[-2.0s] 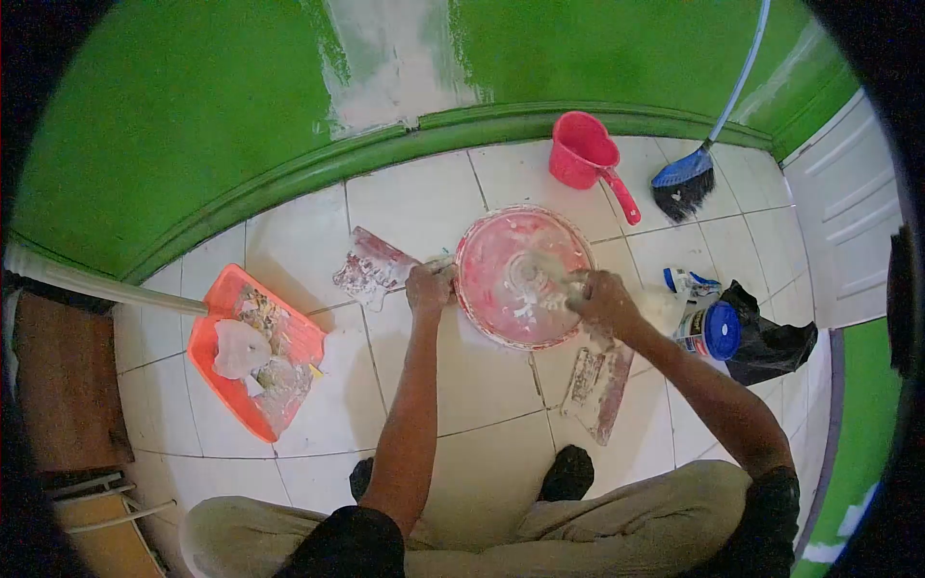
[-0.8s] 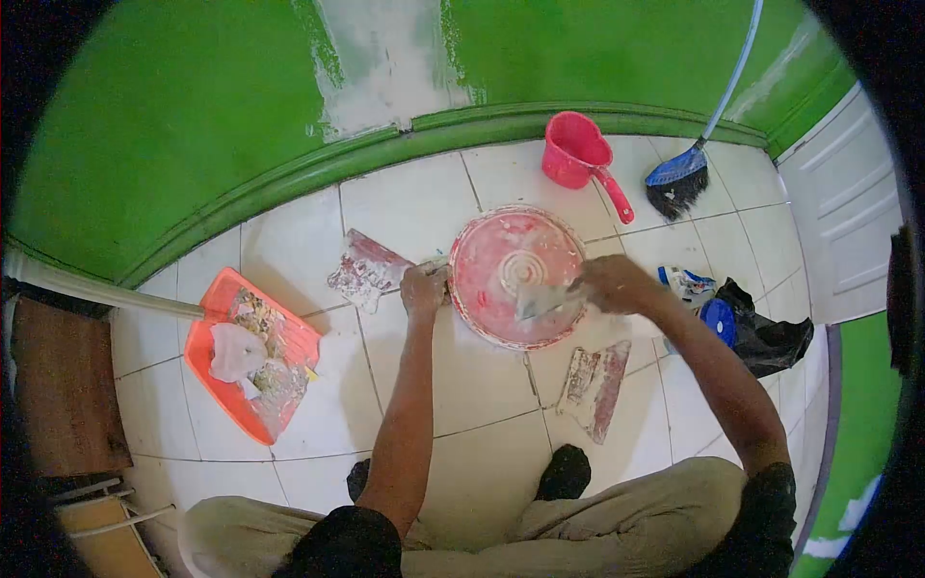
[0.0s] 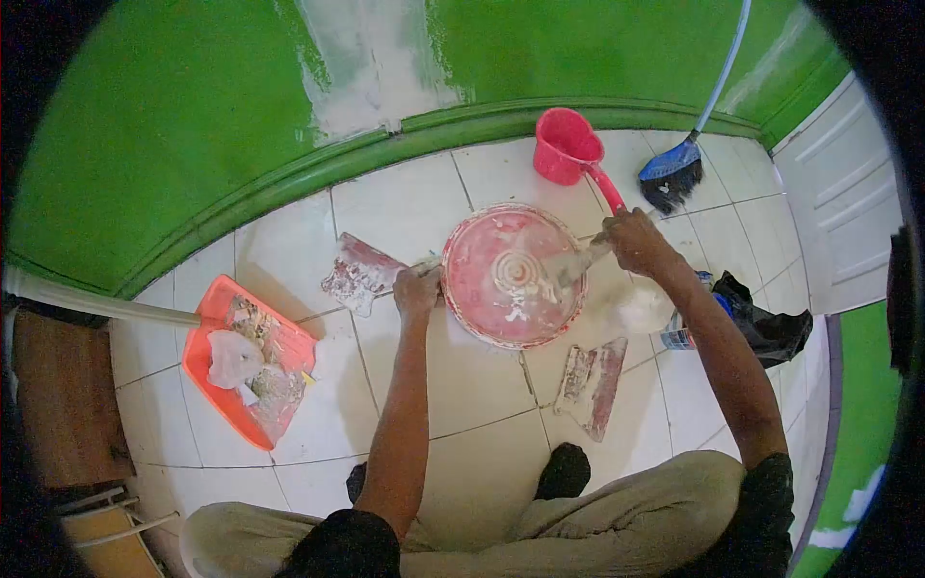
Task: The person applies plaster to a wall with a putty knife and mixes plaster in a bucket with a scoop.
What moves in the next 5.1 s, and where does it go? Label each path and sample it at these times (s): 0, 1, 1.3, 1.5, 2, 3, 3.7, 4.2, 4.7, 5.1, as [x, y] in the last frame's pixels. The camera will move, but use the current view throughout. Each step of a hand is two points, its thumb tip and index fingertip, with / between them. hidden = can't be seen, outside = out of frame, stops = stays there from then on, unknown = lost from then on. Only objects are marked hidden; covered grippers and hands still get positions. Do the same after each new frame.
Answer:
plaster-covered putty knife: [584, 260] [561, 274] [541, 309] [552, 282] [555, 270] [491, 267] [564, 291] [537, 261] [576, 261] [581, 263]
right hand: [620, 247]/[602, 244] [551, 292]/[561, 267] [544, 340]/[549, 314] [552, 301]/[557, 274] [548, 295]/[555, 281] [514, 292]/[511, 280] [602, 276]/[578, 269] [573, 244]/[556, 246] [610, 244]/[593, 242] [618, 256]/[606, 247]

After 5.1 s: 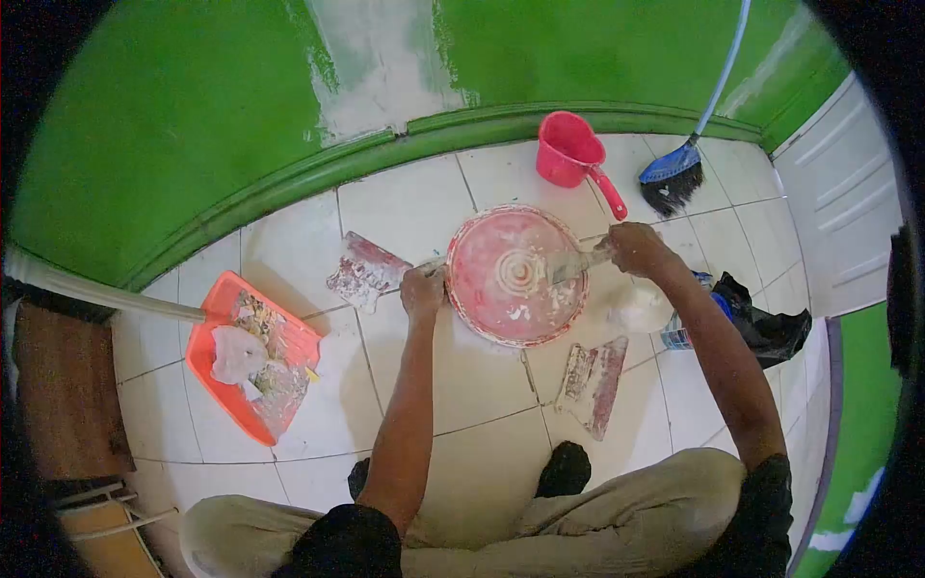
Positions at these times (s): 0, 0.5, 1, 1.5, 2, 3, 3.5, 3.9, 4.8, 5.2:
plaster-covered putty knife: [582, 263] [582, 256] [582, 283] [568, 299] [572, 296] [575, 306] [559, 292] [565, 285] [572, 284] [574, 278]
right hand: [618, 256]/[606, 247] [617, 264]/[605, 255] [608, 306]/[599, 290] [586, 323]/[585, 311] [571, 315]/[576, 307] [570, 309]/[569, 300] [597, 295]/[585, 281] [593, 279]/[584, 274] [606, 280]/[601, 271] [605, 279]/[601, 270]

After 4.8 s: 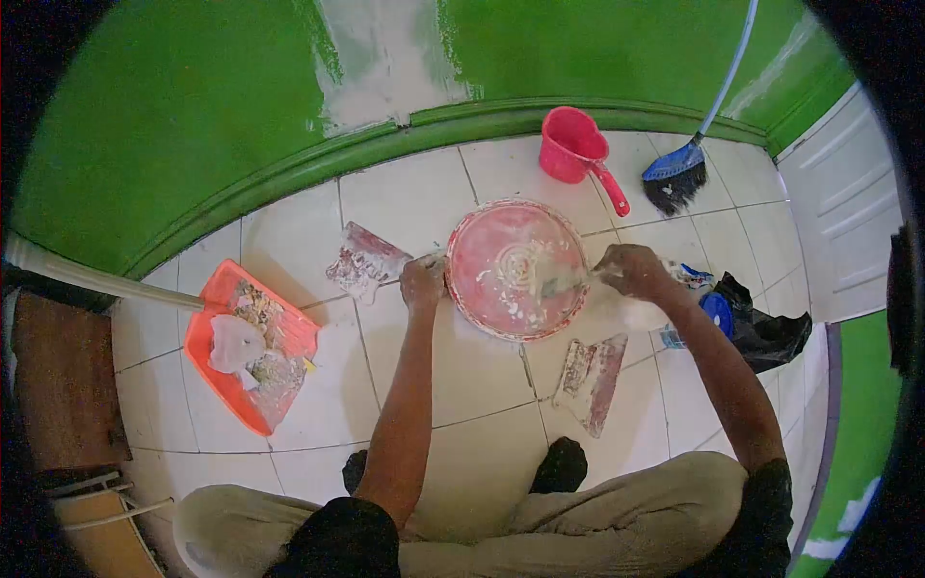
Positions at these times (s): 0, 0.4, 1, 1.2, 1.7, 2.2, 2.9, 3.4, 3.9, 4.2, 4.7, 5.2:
plaster-covered putty knife: [572, 279] [575, 273] [578, 254] [568, 275] [564, 296] [537, 292] [548, 283] [551, 272] [562, 272] [561, 266] [569, 262] [561, 257]
right hand: [606, 276]/[602, 267] [605, 274]/[602, 266] [603, 268]/[600, 258] [583, 295]/[580, 276] [563, 311]/[572, 299] [539, 311]/[546, 303] [576, 283]/[564, 270] [579, 267]/[569, 258] [592, 266]/[582, 259] [592, 262]/[585, 254] stops

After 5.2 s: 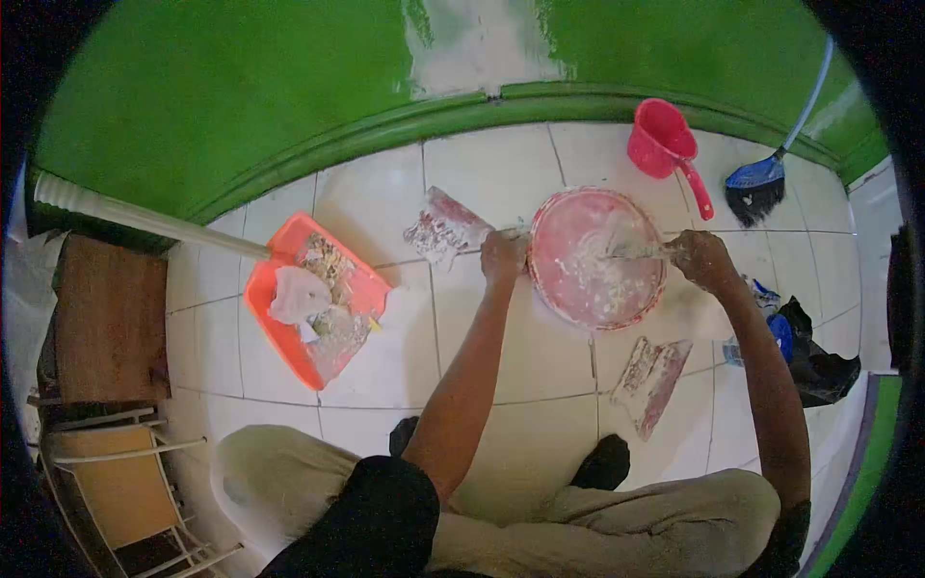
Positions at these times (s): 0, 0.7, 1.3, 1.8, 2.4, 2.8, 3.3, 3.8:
plaster-covered putty knife: [643, 251] [652, 239] [619, 244] [651, 228] [661, 281] [659, 280] [663, 286] [641, 266]
right hand: [674, 260]/[672, 249] [682, 241]/[677, 231] [653, 254]/[647, 242] [664, 243]/[663, 237] [657, 279]/[662, 271] [653, 284]/[661, 276] stops

